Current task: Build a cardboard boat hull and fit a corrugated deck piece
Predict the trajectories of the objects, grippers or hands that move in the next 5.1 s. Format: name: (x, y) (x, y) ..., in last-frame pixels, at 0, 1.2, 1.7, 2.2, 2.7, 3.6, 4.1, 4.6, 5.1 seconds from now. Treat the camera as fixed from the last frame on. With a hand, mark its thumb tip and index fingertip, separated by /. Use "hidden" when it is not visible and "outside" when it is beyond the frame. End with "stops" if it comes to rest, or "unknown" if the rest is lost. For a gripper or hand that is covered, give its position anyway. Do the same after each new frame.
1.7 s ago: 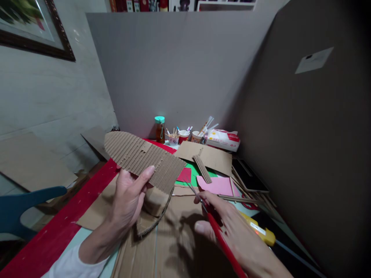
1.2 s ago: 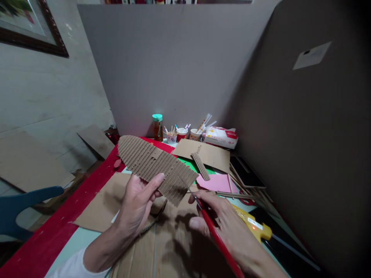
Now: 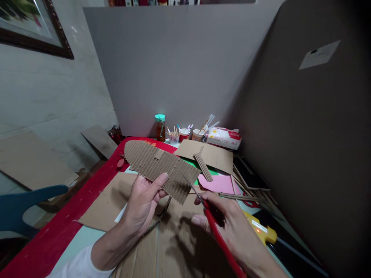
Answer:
corrugated cardboard deck piece: (162, 168) hidden (166, 183) (171, 190) (168, 192) (177, 206) (182, 215) (169, 191) (188, 204)
red-handled scissors: (213, 222) (213, 216) (217, 219) (217, 221) (215, 221) (215, 225) (213, 225) (231, 197) (258, 187)
right hand: (189, 213)/(197, 212) (191, 213)/(205, 217) (193, 210)/(212, 222) (191, 217)/(202, 213) (188, 219)/(209, 224) (188, 214)/(203, 223) (188, 214)/(200, 219) (215, 183)/(215, 195) (241, 183)/(235, 173)

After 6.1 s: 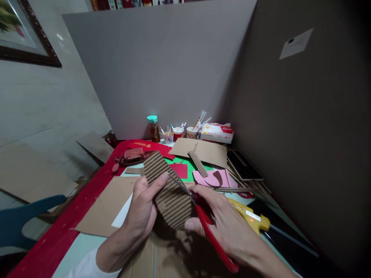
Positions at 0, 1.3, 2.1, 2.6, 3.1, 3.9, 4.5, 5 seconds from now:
corrugated cardboard deck piece: (168, 191) (170, 199) (179, 224) (181, 232) (181, 243) (157, 206) (156, 182) (153, 196)
cardboard boat hull: (138, 210) (138, 210) (138, 210) (138, 210) (138, 210) (138, 210) (138, 210) (132, 204)
red-handled scissors: (203, 219) (208, 219) (209, 222) (208, 220) (208, 221) (210, 188) (210, 199) (210, 199)
left hand: (171, 173)/(169, 169) (175, 185)/(177, 179) (187, 199)/(192, 187) (192, 204)/(198, 195) (194, 210)/(198, 208) (159, 181)/(161, 180) (143, 169)/(144, 172) (146, 184)/(150, 181)
right hand: (180, 222)/(183, 204) (184, 216)/(188, 212) (183, 219)/(187, 206) (183, 218)/(189, 207) (180, 216)/(196, 214) (204, 190)/(200, 182) (158, 179)/(168, 174) (154, 190)/(164, 177)

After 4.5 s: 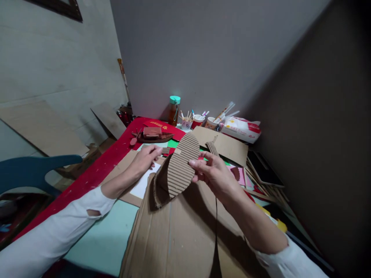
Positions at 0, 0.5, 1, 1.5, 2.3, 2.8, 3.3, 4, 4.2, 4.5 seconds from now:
corrugated cardboard deck piece: (183, 164) (172, 177) (169, 181) (168, 194) (180, 212) (194, 201) (200, 194) (198, 194) (195, 188) (195, 188)
cardboard boat hull: (162, 184) (166, 182) (167, 184) (170, 193) (182, 212) (198, 203) (204, 197) (203, 197) (199, 191) (201, 191)
left hand: (166, 149)/(165, 152) (166, 163)/(169, 161) (161, 163)/(163, 160) (175, 170)/(174, 161) (185, 185)/(182, 169) (198, 204)/(191, 171) (202, 211)/(198, 181) (207, 213)/(194, 181) (204, 206)/(191, 180) (203, 205)/(192, 180)
right hand: (187, 162)/(194, 159) (177, 171)/(185, 161) (178, 181)/(179, 173) (178, 182)/(175, 185) (186, 166)/(182, 166) (208, 158)/(199, 156) (212, 156)/(203, 155) (212, 156)/(206, 154) (199, 165)/(203, 152) (204, 160)/(202, 157)

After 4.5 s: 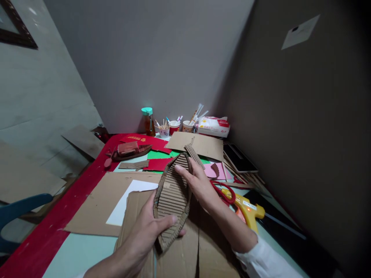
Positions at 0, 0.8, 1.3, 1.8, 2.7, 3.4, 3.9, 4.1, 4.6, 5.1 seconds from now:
corrugated cardboard deck piece: (173, 198) (176, 206) (174, 211) (174, 207) (174, 209) (166, 226) (166, 211) (166, 211) (164, 205) (164, 205)
cardboard boat hull: (173, 201) (176, 210) (174, 214) (174, 210) (174, 212) (166, 227) (166, 212) (166, 211) (165, 205) (165, 205)
left hand: (181, 214)/(171, 190) (185, 216)/(174, 195) (174, 196)/(169, 185) (177, 213)/(161, 178) (175, 220)/(159, 180) (159, 194)/(164, 190) (155, 190)/(161, 186) (153, 187)/(159, 184) (150, 182)/(155, 177) (143, 173)/(149, 175)
right hand: (177, 167)/(175, 163) (178, 167)/(177, 170) (177, 168)/(174, 170) (180, 167)/(177, 165) (181, 165)/(177, 167) (162, 194)/(158, 194) (170, 190)/(166, 185) (174, 190)/(170, 180) (153, 143)/(154, 143) (147, 145)/(148, 146)

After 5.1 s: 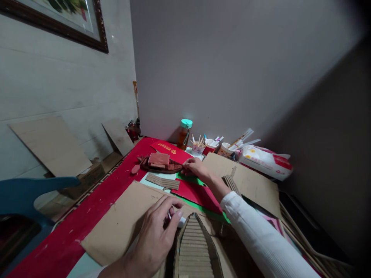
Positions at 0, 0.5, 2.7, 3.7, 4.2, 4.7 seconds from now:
corrugated cardboard deck piece: (194, 254) (194, 254) (194, 254) outside outside outside
cardboard boat hull: (196, 255) (196, 255) (196, 255) outside outside outside
small red-brown model boat: (161, 164) (179, 164) (181, 171) stops
left hand: (180, 207)/(185, 210) (177, 190)/(175, 186) (176, 176)/(174, 167) (191, 253)/(182, 215) (187, 256)/(194, 217) outside/(196, 218)
right hand: (179, 160)/(179, 160) (199, 170)/(198, 172) outside outside/(208, 258) outside/(215, 243) outside/(198, 252)

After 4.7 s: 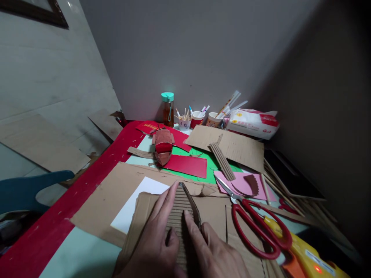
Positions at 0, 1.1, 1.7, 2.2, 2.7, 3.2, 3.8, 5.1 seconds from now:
corrugated cardboard deck piece: (181, 235) (182, 253) outside outside outside outside outside (179, 247)
cardboard boat hull: (183, 236) (183, 258) outside outside outside outside outside (177, 256)
left hand: (169, 233)/(176, 184) (173, 230)/(171, 192) (190, 231)/(184, 192) (201, 227)/(199, 200) (200, 225)/(198, 193) (204, 207)/(199, 193) (208, 205)/(208, 198) (157, 163)/(160, 164)
right hand: (189, 257)/(182, 212) (179, 260)/(188, 210) (211, 212)/(205, 189) (221, 211)/(209, 202) (223, 206)/(211, 201) (217, 215)/(205, 197) (211, 212)/(198, 194) (192, 277)/(182, 204)

